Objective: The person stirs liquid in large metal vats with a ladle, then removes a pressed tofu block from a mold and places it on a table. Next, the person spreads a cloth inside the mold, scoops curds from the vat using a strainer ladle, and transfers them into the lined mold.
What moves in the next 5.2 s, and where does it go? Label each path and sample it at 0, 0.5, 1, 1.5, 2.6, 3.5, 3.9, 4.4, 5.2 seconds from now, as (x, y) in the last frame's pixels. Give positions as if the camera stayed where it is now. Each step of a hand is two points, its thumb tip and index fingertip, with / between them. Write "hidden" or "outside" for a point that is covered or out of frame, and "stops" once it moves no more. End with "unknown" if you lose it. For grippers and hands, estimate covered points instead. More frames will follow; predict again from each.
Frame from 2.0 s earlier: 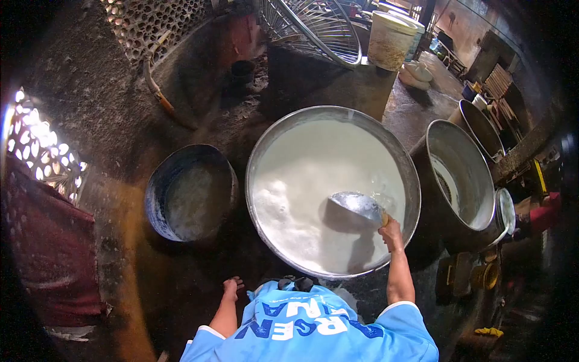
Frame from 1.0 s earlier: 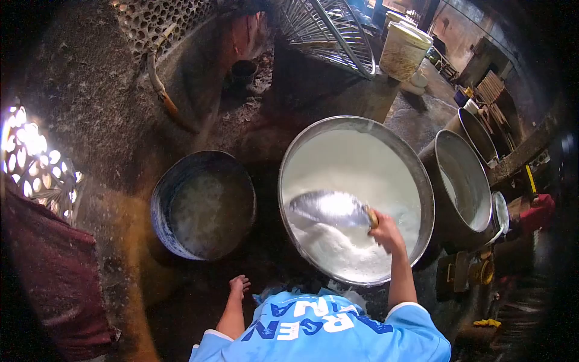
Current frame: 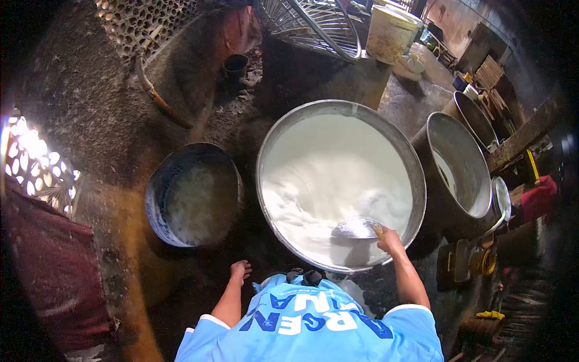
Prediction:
metal ladle with wooden handle: (358, 228) (406, 202) (365, 204) (320, 223) (329, 207) (404, 189) (368, 202) (322, 225) (305, 180)
left hand: (244, 264)/(247, 261) (257, 272)/(260, 269) (249, 280)/(252, 277) (240, 265)/(243, 262) (237, 270)/(240, 268) (253, 281)/(256, 279) (249, 286)/(252, 283) (241, 271)/(245, 269) (233, 269)/(235, 268)
right hand: (383, 241)/(381, 230) (437, 225)/(435, 207) (388, 227)/(387, 216) (347, 249)/(348, 237) (355, 219)/(357, 211) (427, 213)/(430, 198) (390, 225)/(391, 214) (350, 249)/(351, 238) (339, 189)/(336, 182)

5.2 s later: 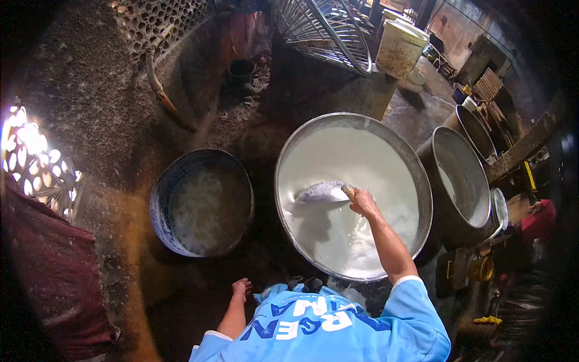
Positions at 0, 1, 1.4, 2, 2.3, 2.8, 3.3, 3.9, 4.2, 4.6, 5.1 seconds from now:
metal ladle with wooden handle: (324, 192) (404, 243) (406, 201) (352, 232) (336, 240) (246, 165) (201, 191) (203, 222) (193, 208) (284, 185) (367, 202)
left hand: (245, 279)/(247, 278) (268, 282)/(272, 279) (267, 288)/(270, 286) (247, 279)/(250, 277) (236, 268)/(239, 268) (231, 291)/(232, 290) (218, 327)/(223, 327) (191, 329)/(195, 328) (198, 315)/(201, 314) (213, 290)/(216, 289) (258, 312)/(259, 309)
right hand: (357, 202)/(354, 195) (435, 256)/(432, 240) (426, 224)/(427, 214) (375, 253)/(375, 241) (366, 264)/(365, 248) (280, 206)/(285, 208) (234, 208)/(235, 204) (214, 246)/(216, 245) (209, 242)/(211, 242) (312, 228)/(316, 228) (367, 237)/(370, 237)

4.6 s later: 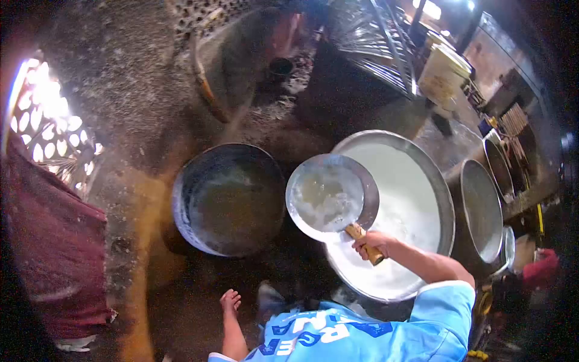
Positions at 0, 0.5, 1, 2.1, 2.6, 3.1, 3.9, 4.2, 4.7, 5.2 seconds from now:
metal ladle with wooden handle: (333, 199) (400, 225) (431, 227) (360, 212) (390, 254) (434, 262) (403, 241) (377, 248) (371, 219) (361, 215)
left hand: (230, 292)/(232, 290) (273, 319)/(274, 316) (286, 304)/(287, 302) (257, 315)/(258, 317) (280, 271)/(283, 268) (290, 308)/(290, 307) (286, 306)/(289, 303) (280, 292)/(284, 290) (272, 282)/(274, 281) (263, 297)/(264, 297)
right hand: (354, 246)/(358, 247) (394, 259)/(396, 259) (428, 260)/(429, 261) (390, 228)/(389, 217) (412, 268)/(413, 259) (462, 275)/(460, 264) (421, 264)/(422, 257) (398, 273)/(399, 267) (407, 244)/(407, 232) (391, 231)/(391, 224)

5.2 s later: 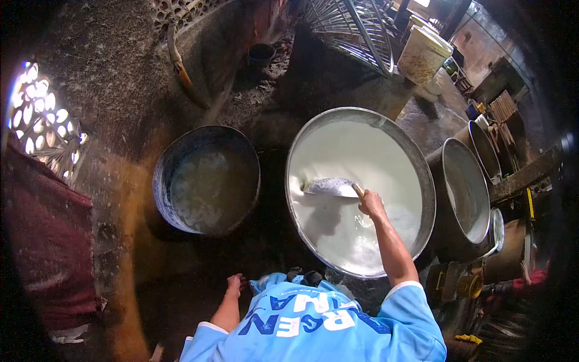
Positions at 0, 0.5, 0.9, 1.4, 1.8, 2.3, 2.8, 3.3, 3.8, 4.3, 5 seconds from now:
metal ladle with wooden handle: (332, 187) (371, 232) (407, 239) (402, 206) (364, 217) (332, 213) (326, 172) (355, 219) (399, 243) (408, 202) (346, 220)
left hand: (241, 274)/(242, 274) (259, 255)/(263, 253) (274, 270)/(275, 269) (272, 285)/(274, 283) (264, 277)/(268, 275) (248, 260)/(252, 258) (242, 267)/(244, 266) (250, 262)/(253, 260) (273, 268)/(274, 267) (275, 286)/(276, 283) (256, 268)/(259, 266)
right hand: (363, 204)/(364, 197) (394, 248)/(396, 241) (439, 256)/(437, 243) (419, 231)/(420, 225) (385, 244)/(386, 238) (363, 244)/(365, 235) (360, 189)/(359, 183) (379, 237)/(381, 230) (429, 261)/(429, 251) (426, 228)/(428, 219) (369, 248)/(370, 239)

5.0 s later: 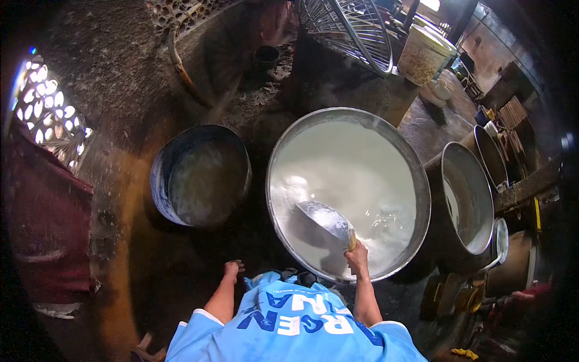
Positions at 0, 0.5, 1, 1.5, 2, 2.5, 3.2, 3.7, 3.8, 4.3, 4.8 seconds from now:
metal ladle with wooden handle: (327, 221) (309, 180) (312, 187) (352, 238) (405, 227) (377, 215) (314, 219) (307, 158) (306, 164) (330, 217) (377, 248)
left hand: (237, 262)/(241, 261) (228, 254)/(231, 253) (226, 265)/(229, 265) (244, 254)/(246, 251) (254, 272)/(255, 270) (251, 278)/(253, 277) (235, 257)/(238, 256) (227, 257)/(229, 257) (227, 259)/(230, 259) (231, 262)/(236, 261) (253, 260)/(256, 260)
right hand: (349, 251)/(351, 243) (345, 213)/(348, 202) (343, 206)/(345, 202) (378, 258)/(380, 252) (433, 257)/(436, 241) (395, 247)/(397, 239) (336, 255)/(339, 247) (342, 187)/(344, 176) (341, 188)/(342, 181) (357, 239)/(359, 233) (412, 270)/(411, 259)

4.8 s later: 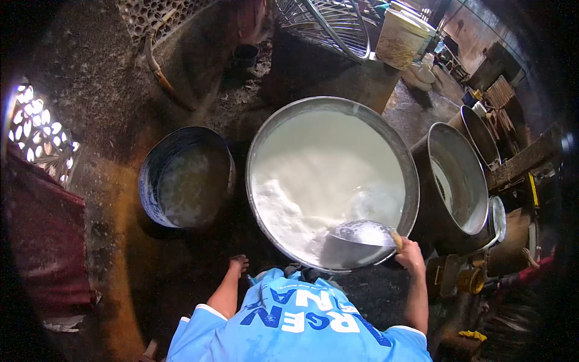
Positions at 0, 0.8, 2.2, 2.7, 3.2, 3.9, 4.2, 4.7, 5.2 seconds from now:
metal ladle with wooden handle: (364, 233) (357, 204) (285, 163) (318, 214) (355, 255) (472, 305) (514, 288) (550, 207) (450, 191)
left hand: (243, 256)/(246, 256) (237, 272)/(242, 272) (214, 261)/(217, 260) (213, 249)/(217, 249) (243, 254)/(246, 253) (308, 279)/(309, 280) (368, 270)/(365, 275) (435, 224)/(434, 224) (438, 195)/(432, 195)
right hand: (402, 254)/(401, 243) (379, 234)/(381, 228) (320, 178)/(321, 173) (346, 234)/(349, 229) (387, 274)/(391, 262) (482, 336)/(496, 319) (500, 322)/(509, 324) (530, 217)/(529, 218) (445, 209)/(446, 210)

